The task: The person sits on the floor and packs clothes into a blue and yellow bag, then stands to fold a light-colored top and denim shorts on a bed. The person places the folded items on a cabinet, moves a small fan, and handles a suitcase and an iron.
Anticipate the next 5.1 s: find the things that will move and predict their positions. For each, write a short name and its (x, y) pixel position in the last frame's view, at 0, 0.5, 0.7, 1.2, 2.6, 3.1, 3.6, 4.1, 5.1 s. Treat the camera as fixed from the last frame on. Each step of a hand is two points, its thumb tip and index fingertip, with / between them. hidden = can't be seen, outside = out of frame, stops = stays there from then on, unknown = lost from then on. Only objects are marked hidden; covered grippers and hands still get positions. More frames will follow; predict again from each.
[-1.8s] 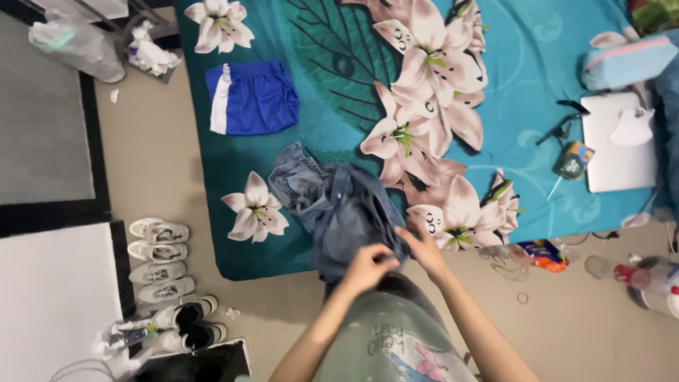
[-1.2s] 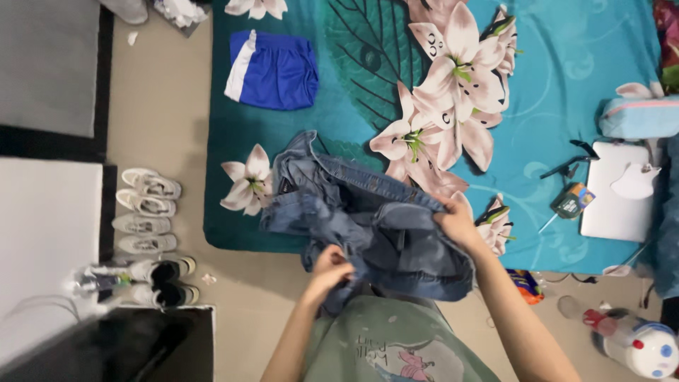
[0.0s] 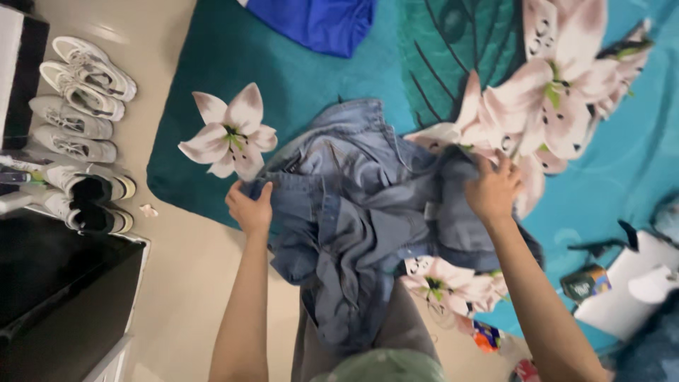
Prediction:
blue denim jacket: (361, 218) (355, 203) (359, 207) (374, 267) outside outside outside outside outside
left hand: (268, 187)/(239, 186) (264, 203)/(250, 197) (257, 208)/(243, 201) (241, 233)/(244, 225) outside (122, 282)/(160, 281) outside outside outside
right hand: (470, 187)/(475, 159) (373, 142)/(366, 114) (396, 146)/(395, 126) (524, 201)/(530, 190) outside outside outside outside outside

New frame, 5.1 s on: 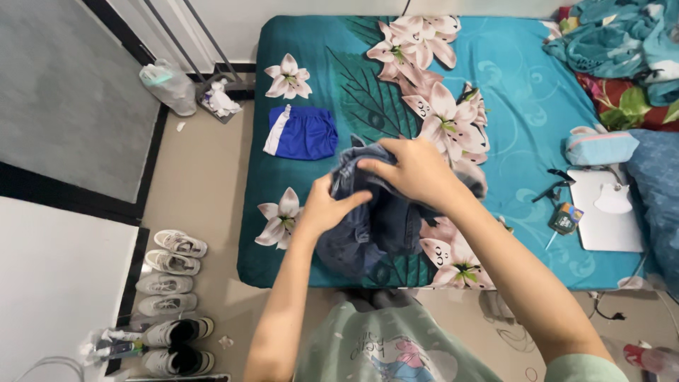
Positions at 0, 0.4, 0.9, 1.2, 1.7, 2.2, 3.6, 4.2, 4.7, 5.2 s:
blue denim jacket: (377, 212) (372, 193) (394, 90) outside (427, 50) (396, 145) (392, 164) (400, 156) (395, 148) (389, 151)
left hand: (358, 193)/(354, 180) (344, 160)/(345, 152) (361, 42)/(359, 44) outside (374, 81)/(377, 72) (358, 224)/(364, 218) (411, 154)/(406, 154) (391, 133)/(393, 131) (362, 139)/(357, 142) (373, 138)/(368, 144)
right hand: (361, 166)/(378, 155) (437, 199)/(428, 175) (459, 53)/(456, 43) outside (476, 78)/(472, 66) (438, 225)/(432, 218) (442, 185)/(441, 183) (448, 142)/(441, 144) (448, 130)/(467, 114) (397, 141)/(390, 133)

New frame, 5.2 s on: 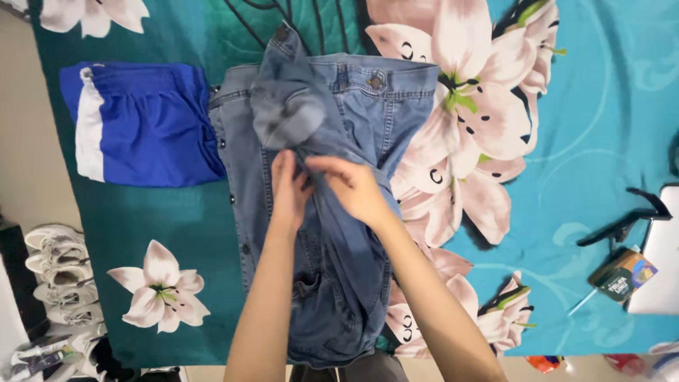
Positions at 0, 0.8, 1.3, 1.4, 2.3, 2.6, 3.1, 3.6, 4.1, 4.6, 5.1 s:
blue denim jacket: (324, 191) (319, 198) (317, 241) (316, 250) (313, 207) (313, 194) (317, 199) (310, 340) (313, 334) (313, 307) (308, 318)
left hand: (292, 154)/(291, 147) (277, 293)/(237, 294) (276, 343)/(276, 328) (273, 349)/(277, 336) (290, 267)/(264, 234) (287, 309)/(309, 275) (295, 277)/(307, 267) outside (259, 305)/(259, 274) (255, 294)/(216, 264) (259, 297)/(256, 281)
right hand: (338, 178)/(322, 159) (360, 330)/(377, 297) (364, 359)/(367, 341) (361, 376)/(365, 356) (365, 254)/(396, 217) (348, 319)/(348, 289) (379, 292)/(351, 266) outside (392, 314)/(386, 287) (366, 260)/(372, 233) (326, 307)/(326, 255)

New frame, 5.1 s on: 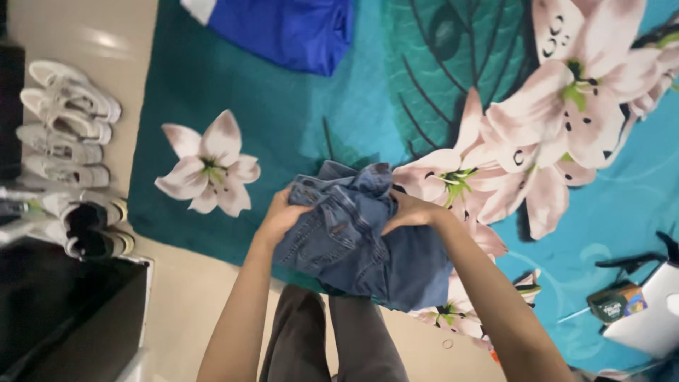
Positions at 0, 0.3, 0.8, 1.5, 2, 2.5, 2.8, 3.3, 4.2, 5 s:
blue denim jacket: (363, 239) (348, 256) (277, 332) outside outside outside outside outside outside hidden
left hand: (313, 206)/(312, 191) (311, 210)/(290, 194) (196, 337)/(212, 304) outside outside outside outside outside outside outside
right hand: (381, 235)/(384, 191) (369, 241)/(366, 214) (347, 315)/(342, 289) outside outside outside outside outside outside outside

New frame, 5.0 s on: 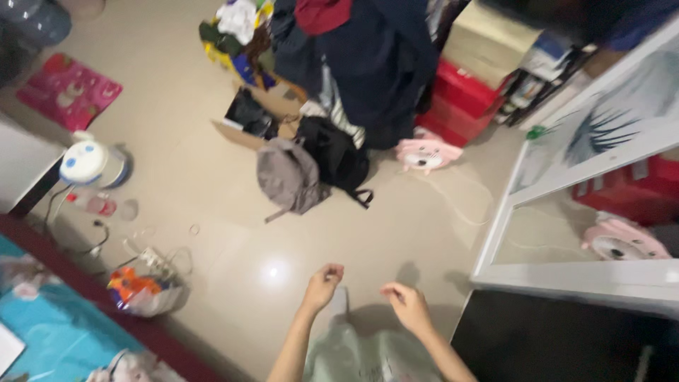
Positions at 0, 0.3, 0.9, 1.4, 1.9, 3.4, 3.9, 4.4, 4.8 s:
small pink fan: (428, 153) (428, 153) (428, 153) (428, 153) (430, 158) (435, 132) (432, 146) (442, 133) (442, 135)
small white cloth: hidden hidden (432, 137) (432, 137) (432, 137) (427, 153) (425, 166) (429, 163) (443, 133)
left hand: (337, 275)/(341, 270) (314, 252)/(315, 249) (388, 180)/(387, 181) (417, 161)/(412, 165) (431, 153)/(421, 160) (430, 158)/(427, 161) (428, 178)/(425, 183) (431, 179)/(426, 184) (441, 154)/(437, 157)
right hand: (392, 297)/(385, 293) (370, 252)/(363, 250) (430, 160)/(426, 161) (443, 142)/(441, 141) (426, 147)/(421, 148) (446, 144)/(444, 142) (434, 155)/(437, 152) (445, 143)/(450, 140) (442, 132)/(441, 128)

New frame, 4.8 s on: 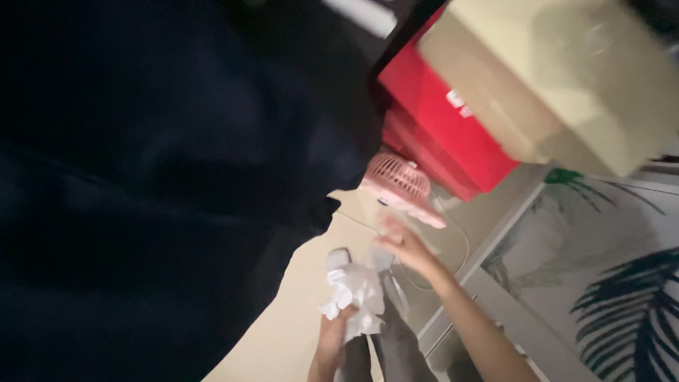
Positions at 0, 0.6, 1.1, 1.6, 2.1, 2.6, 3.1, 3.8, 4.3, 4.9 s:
small white cloth: (355, 297) (565, 198) outside outside hidden hidden hidden hidden hidden hidden
gray backpack: (126, 237) (126, 237) (126, 237) (126, 237) (126, 237) (126, 237) (126, 237) (114, 225) (116, 285) outside
black backpack: (181, 230) (181, 230) (181, 230) (181, 230) (181, 230) (181, 230) (181, 230) (163, 201) (131, 230) (132, 328)
left hand: (355, 310)/(353, 292) (454, 210)/(444, 196) (571, 102)/(570, 87) (538, 116)/(538, 102) (382, 204)/(382, 194) outside outside (115, 239)/(101, 246) (95, 345)/(104, 359) outside
right hand: (375, 241)/(382, 215) (548, 190)/(555, 155) outside outside (482, 185)/(502, 116) outside (134, 344)/(122, 335) (176, 225)/(179, 194) (154, 246)/(152, 232) (147, 325)/(147, 312)

